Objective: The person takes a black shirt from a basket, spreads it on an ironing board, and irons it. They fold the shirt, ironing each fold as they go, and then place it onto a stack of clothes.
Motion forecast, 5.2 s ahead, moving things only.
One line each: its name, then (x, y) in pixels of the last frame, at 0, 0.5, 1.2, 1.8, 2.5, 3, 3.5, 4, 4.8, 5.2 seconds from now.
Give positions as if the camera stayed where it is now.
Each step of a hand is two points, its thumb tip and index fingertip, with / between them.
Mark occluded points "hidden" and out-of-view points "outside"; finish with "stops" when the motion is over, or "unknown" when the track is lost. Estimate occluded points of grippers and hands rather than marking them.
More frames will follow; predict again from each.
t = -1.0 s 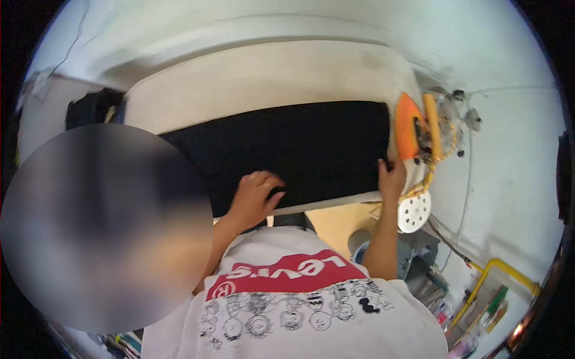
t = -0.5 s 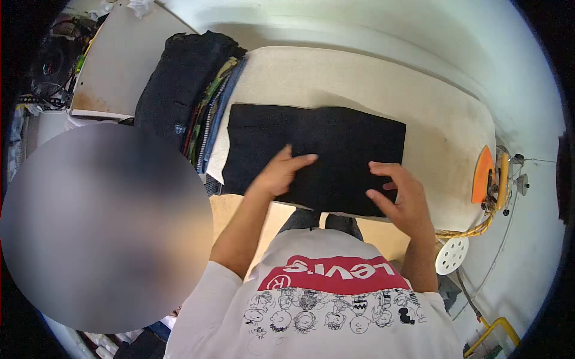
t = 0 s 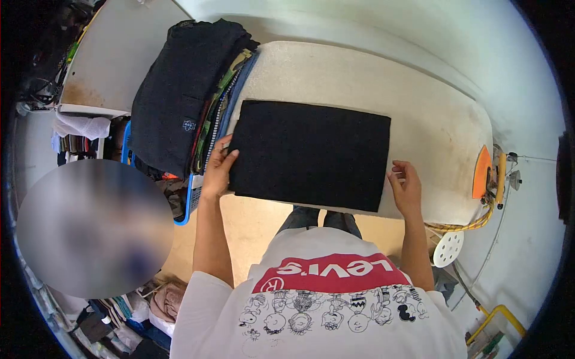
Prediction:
black shirt: (312, 155) (323, 153) (425, 153) (411, 151) (410, 149) (426, 151) (428, 122) (384, 143) (366, 138) (375, 138)
orange steam iron: (487, 174) (487, 174) (491, 173) (453, 132) (412, 168) (497, 168) (497, 168) (476, 165) (322, 159) (423, 146)
left hand: (238, 150)/(235, 134) (369, 113)/(366, 103) (393, 102)/(387, 91) (349, 107)/(348, 102) (337, 101)/(335, 97) (370, 123)/(373, 109) (319, 149)/(335, 133) (309, 153)/(303, 150) (274, 131)/(271, 132) (335, 72)/(335, 67)
right hand: (385, 173)/(392, 163) (371, 202)/(377, 200) (501, 182)/(508, 175) (460, 118)/(461, 124) (393, 184)/(402, 170) (474, 134)/(483, 116) (490, 165)/(490, 151) (487, 156)/(486, 154) (307, 181)/(328, 162) (426, 135)/(435, 137)

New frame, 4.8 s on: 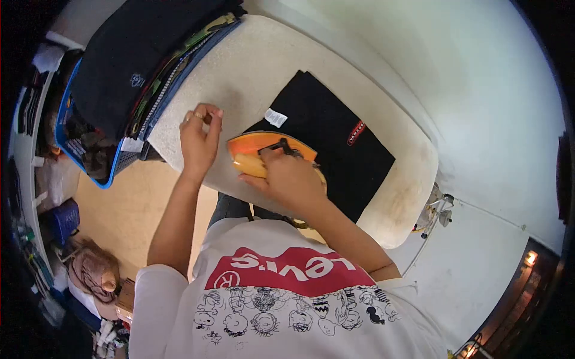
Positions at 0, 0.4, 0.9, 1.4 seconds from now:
orange steam iron: (270, 157) (372, 170) (350, 128) (310, 90)
left hand: (227, 112)/(223, 112) (311, 70)/(313, 66) (308, 65)/(307, 62) (246, 152)/(237, 149)
right hand: (248, 176)/(273, 160) (379, 161)/(385, 164) (353, 116)/(360, 116) (299, 67)/(319, 76)

